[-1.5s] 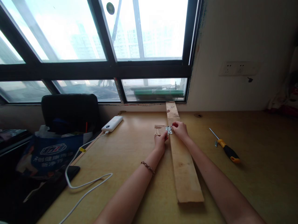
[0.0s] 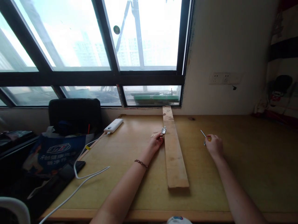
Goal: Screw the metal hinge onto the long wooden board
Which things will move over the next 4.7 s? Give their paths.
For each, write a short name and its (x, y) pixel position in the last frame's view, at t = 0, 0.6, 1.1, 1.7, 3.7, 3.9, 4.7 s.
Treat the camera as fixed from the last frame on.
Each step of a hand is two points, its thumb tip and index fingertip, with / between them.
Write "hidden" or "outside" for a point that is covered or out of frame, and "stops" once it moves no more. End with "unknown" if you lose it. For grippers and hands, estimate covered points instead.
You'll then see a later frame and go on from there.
yellow and black screwdriver: (210, 139) (210, 141) (192, 137) (138, 112) (145, 127) (146, 124) (150, 110)
left hand: (161, 133)/(160, 133) (159, 141)/(158, 140) (169, 148)/(172, 144) (145, 113)/(143, 116) (150, 130)/(149, 129) unknown
right hand: (207, 138)/(207, 137) (208, 144)/(211, 144) (194, 137)/(190, 138) (164, 128)/(167, 116) (161, 138)/(161, 121) (160, 138)/(162, 122) (160, 137)/(163, 124)

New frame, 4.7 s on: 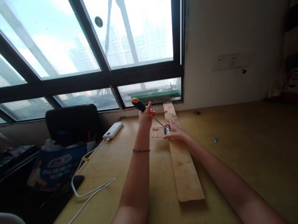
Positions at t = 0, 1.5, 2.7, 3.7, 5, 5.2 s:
yellow and black screwdriver: (146, 111) (153, 110) (156, 111) stops
left hand: (151, 102)/(148, 108) (160, 105)/(157, 111) (164, 107)/(161, 112) (164, 111)/(156, 110) (160, 111)/(153, 106) (162, 112)/(155, 106)

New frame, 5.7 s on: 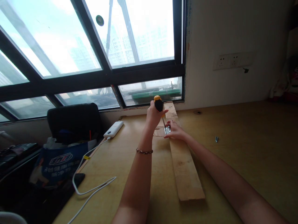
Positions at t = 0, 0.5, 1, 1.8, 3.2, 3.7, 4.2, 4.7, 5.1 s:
left hand: (166, 112)/(157, 105) (166, 112)/(157, 103) (166, 109)/(155, 103) (164, 109)/(157, 98) (163, 108)/(153, 98) (164, 107)/(155, 103) (162, 106)/(160, 100) (168, 109)/(157, 104) (165, 112)/(156, 107)

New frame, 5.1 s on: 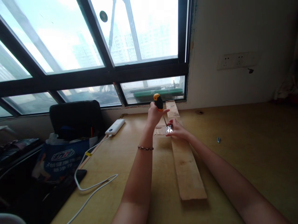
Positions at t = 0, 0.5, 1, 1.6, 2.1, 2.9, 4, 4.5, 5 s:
yellow and black screwdriver: (161, 108) (159, 108) (159, 109) (164, 108) (162, 108) (160, 110) (154, 106) (155, 106) (161, 107)

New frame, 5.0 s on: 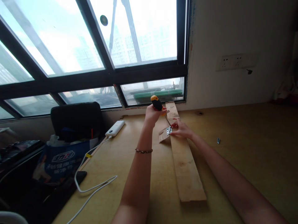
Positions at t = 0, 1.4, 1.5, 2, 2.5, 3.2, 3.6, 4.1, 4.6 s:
left hand: (168, 111)/(163, 108) (168, 112)/(164, 108) (168, 112)/(164, 108) (168, 110)/(161, 109) (167, 111)/(160, 106) (170, 110)/(160, 101) (170, 112)/(162, 106) stops

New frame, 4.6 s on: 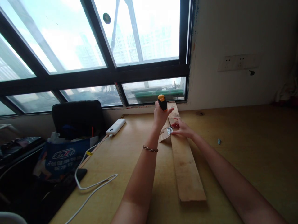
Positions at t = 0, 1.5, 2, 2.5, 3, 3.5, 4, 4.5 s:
yellow and black screwdriver: (164, 108) (167, 107) stops
left hand: (173, 109)/(163, 105) (173, 110)/(169, 107) (175, 112)/(170, 108) (174, 112)/(171, 108) (176, 110)/(172, 110) (174, 113)/(172, 109) (175, 110)/(171, 108) (176, 111)/(173, 110)

